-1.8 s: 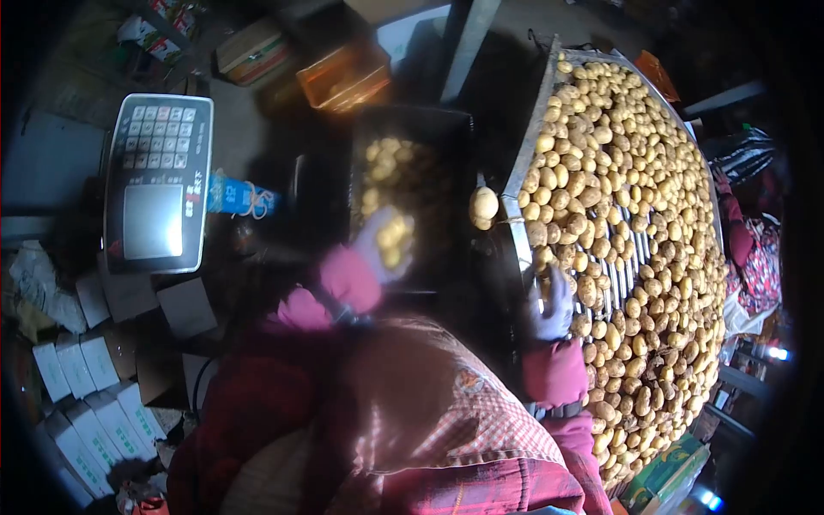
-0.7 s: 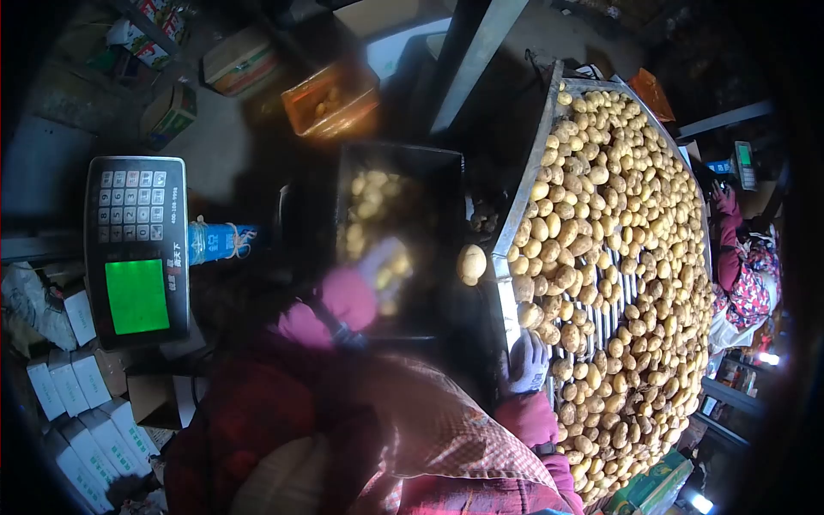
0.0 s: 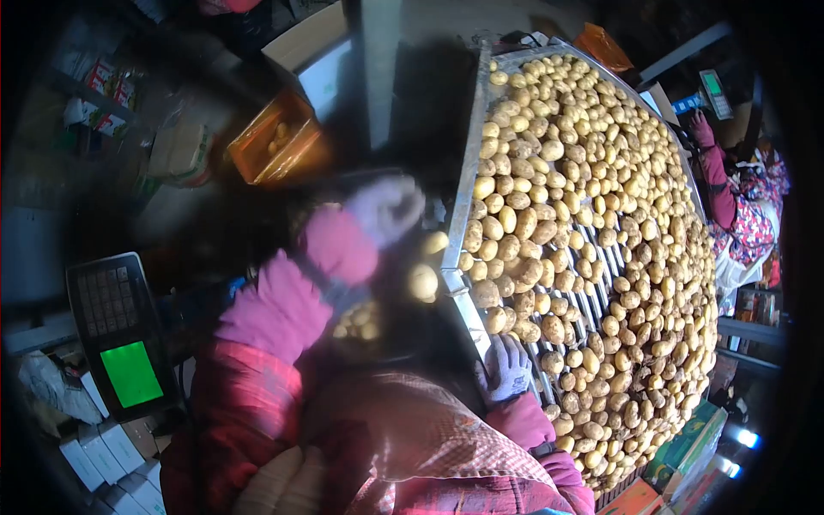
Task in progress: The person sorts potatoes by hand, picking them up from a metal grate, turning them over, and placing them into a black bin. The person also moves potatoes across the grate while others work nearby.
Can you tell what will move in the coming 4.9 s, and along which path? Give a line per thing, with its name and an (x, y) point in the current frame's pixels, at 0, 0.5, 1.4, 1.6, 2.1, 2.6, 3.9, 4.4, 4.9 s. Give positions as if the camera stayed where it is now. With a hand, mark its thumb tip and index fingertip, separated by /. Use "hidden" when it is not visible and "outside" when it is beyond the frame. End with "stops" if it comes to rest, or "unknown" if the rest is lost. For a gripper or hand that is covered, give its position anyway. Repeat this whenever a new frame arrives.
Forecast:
large round potato: hidden hidden hidden hidden hidden hidden (508, 305) (514, 315) (520, 325)
left hand: (394, 181)/(405, 177) (333, 204)/(339, 207) (382, 228)/(378, 225) (377, 215)/(384, 221) (439, 151)/(453, 158) (493, 367)/(516, 342) (516, 273)/(515, 247) (509, 312)/(513, 282) (518, 290)/(528, 290)
right hand: (479, 363)/(497, 335) (480, 360)/(497, 334) (475, 356)/(497, 333) (473, 360)/(495, 334) (479, 362)/(498, 337) (516, 377)/(537, 353) (573, 258)/(578, 237) (539, 340)/(543, 321) (575, 287)/(583, 270)

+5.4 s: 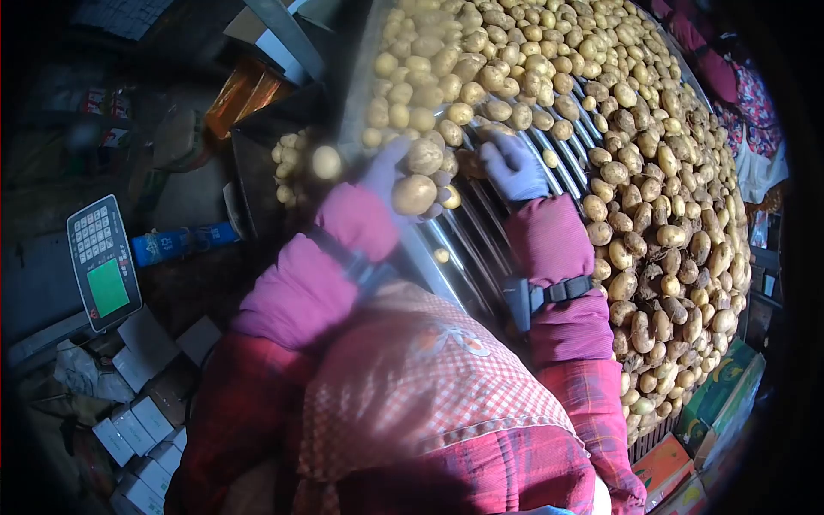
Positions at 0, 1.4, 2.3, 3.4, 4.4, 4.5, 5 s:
large round potato: (413, 194) (459, 186) (418, 148) (381, 186) (412, 205) (396, 201) hidden
oblong speckled potato: (496, 133) (499, 134) hidden (411, 152) hidden hidden hidden
round muddy potato: hidden hidden hidden hidden (433, 171) (464, 168) (523, 256)
left hand: (396, 132)/(434, 152) (463, 205)/(461, 152) (405, 126)/(421, 116) (393, 152)/(416, 143) (408, 174)/(430, 178) (392, 173)/(416, 173) (392, 175)/(394, 150)
right hand: (481, 151)/(484, 133) (475, 166)/(466, 185) (482, 143)/(489, 108) (538, 214)/(532, 199) (442, 150)/(428, 147) (484, 141)/(453, 149) (532, 240)/(524, 237)

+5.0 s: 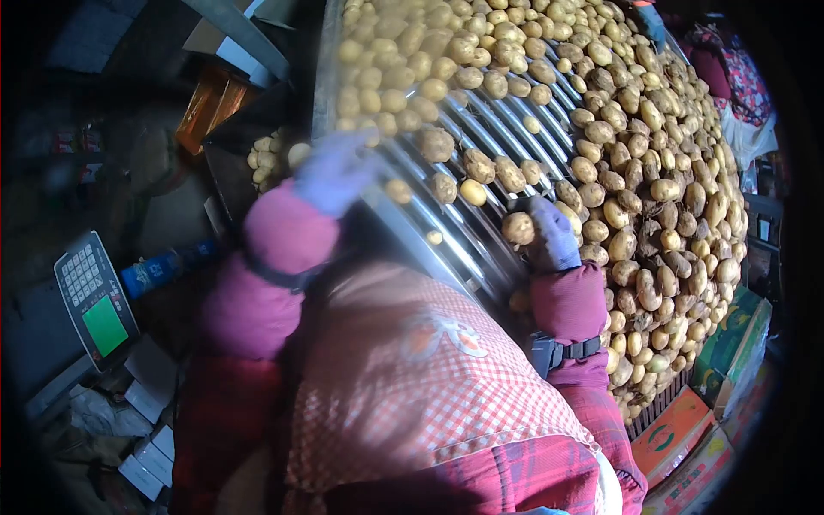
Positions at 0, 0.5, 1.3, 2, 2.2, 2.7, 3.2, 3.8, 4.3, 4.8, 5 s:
large round potato: hidden hidden (445, 155) (415, 162) (410, 154) (332, 65) hidden hidden hidden hidden hidden
round muddy potato: (518, 228) (498, 270) hidden hidden hidden hidden hidden hidden hidden hidden hidden
oval muddy potato: (510, 175) (510, 175) (502, 167) (515, 130) (445, 141) hidden hidden hidden hidden hidden hidden
left hand: (372, 163)/(370, 137) (439, 171)/(466, 146) (462, 121)/(486, 122) (407, 96)/(457, 109) (401, 87)/(451, 94) (359, 48)/(351, 26) (425, 24)/(418, 5) (461, 52)/(483, 19) (450, 229)/(474, 207) (406, 140)/(421, 134) (405, 78)/(422, 56)
right hand: (525, 210)/(516, 208) (508, 243)/(489, 245) (496, 171)/(500, 153) (529, 104)/(520, 102) (460, 127)/(471, 92) (528, 147)/(542, 131) (524, 142)/(528, 122) stops

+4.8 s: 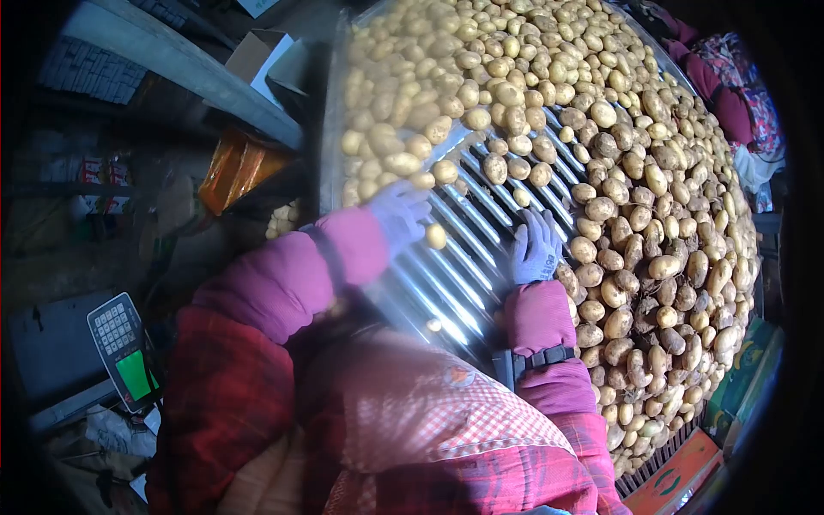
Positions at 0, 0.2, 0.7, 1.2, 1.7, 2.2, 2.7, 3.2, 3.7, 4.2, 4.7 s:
left hand: (407, 236)/(421, 228) (401, 177)/(417, 154) (363, 201)/(332, 169) (370, 209)/(344, 176) (366, 208)/(348, 174) (366, 208)/(349, 175) (367, 209)/(344, 181) (369, 209)/(347, 181) stops
right hand: (523, 228)/(526, 210) (521, 229)/(526, 211) (521, 228)/(525, 211) (499, 155)/(519, 133) (605, 112)/(613, 107) (594, 124)/(603, 113) (545, 200)/(553, 167) (593, 264)/(617, 239) (489, 241)/(517, 211) (514, 293)/(546, 269) (592, 235)/(616, 212)

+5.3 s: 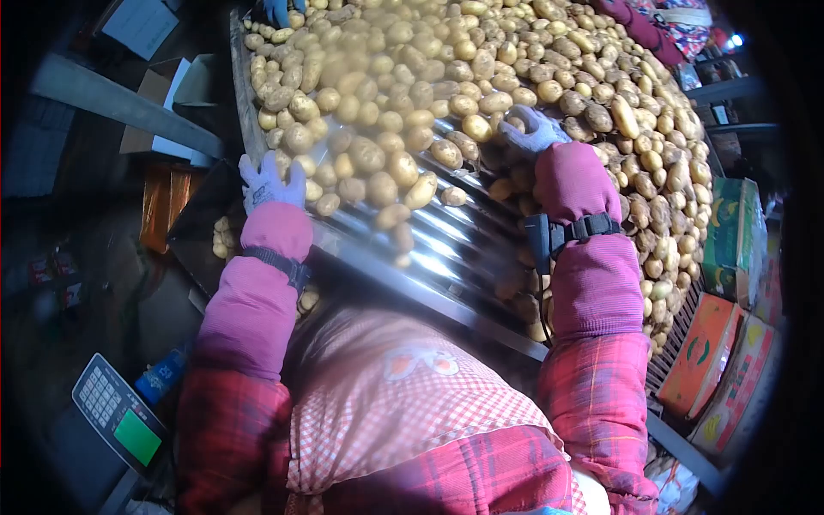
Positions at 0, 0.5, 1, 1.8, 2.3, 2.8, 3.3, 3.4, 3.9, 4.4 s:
handful of large potatoes: hidden hidden hidden hidden hidden (537, 162) (460, 222) (479, 240) (569, 310) (529, 291)
pale oval potato: hidden hidden hidden hidden hidden hidden (669, 297) (670, 297) (636, 281) (598, 260)
left hand: (299, 164)/(273, 152) (300, 167)/(274, 156) (300, 175)/(282, 155) (469, 214)/(484, 203) (542, 204)/(553, 183) (534, 166)/(543, 145) (440, 181)/(470, 193) (476, 223)/(490, 213) (582, 283)/(595, 275) (529, 240)/(553, 258)
right hand: (503, 128)/(510, 109) (440, 227)/(464, 183) (498, 290)/(517, 269) (510, 293)/(515, 278) (519, 288)/(521, 273) (523, 285)/(524, 272) (609, 289)/(616, 276) (668, 298)/(678, 292) (623, 276)/(644, 250) (650, 245)/(669, 229)

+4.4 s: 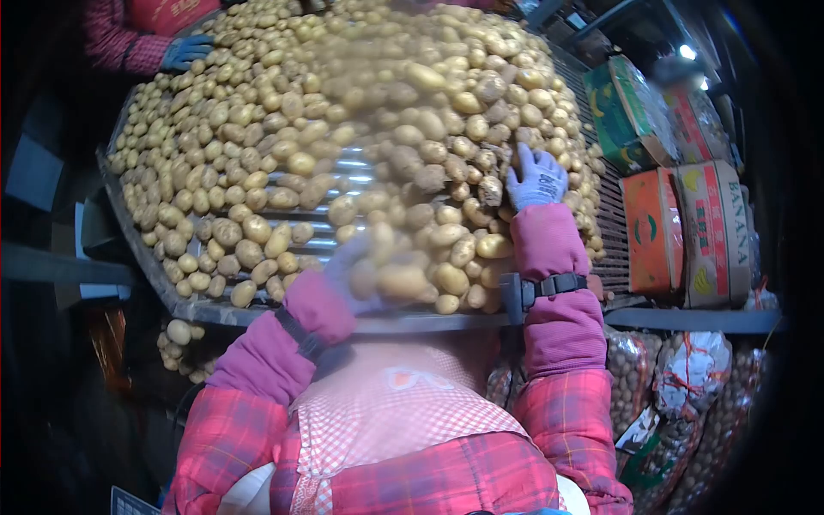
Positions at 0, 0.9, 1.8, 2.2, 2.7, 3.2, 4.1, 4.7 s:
handful of large potatoes: (391, 277) (319, 252) (263, 290) (114, 278) hidden hidden hidden hidden
pale oval potato: (425, 217) (300, 232) hidden hidden hidden hidden hidden hidden
brown oval potato: hidden hidden hidden hidden hidden hidden (228, 247) (233, 265)
left hand: (364, 235)/(401, 237) (290, 235)/(328, 217) (225, 279)/(260, 256) (83, 283)/(99, 249) (99, 271)/(114, 256) (222, 254)/(220, 225) (213, 238)/(233, 227) (209, 263)/(231, 251)
right hand: (509, 171)/(520, 146) (490, 116)/(477, 74) (268, 295)/(251, 240) (306, 250)/(300, 226) (319, 243)/(310, 222) (318, 245)/(308, 227) (319, 247)/(313, 223) (312, 303)/(317, 275)

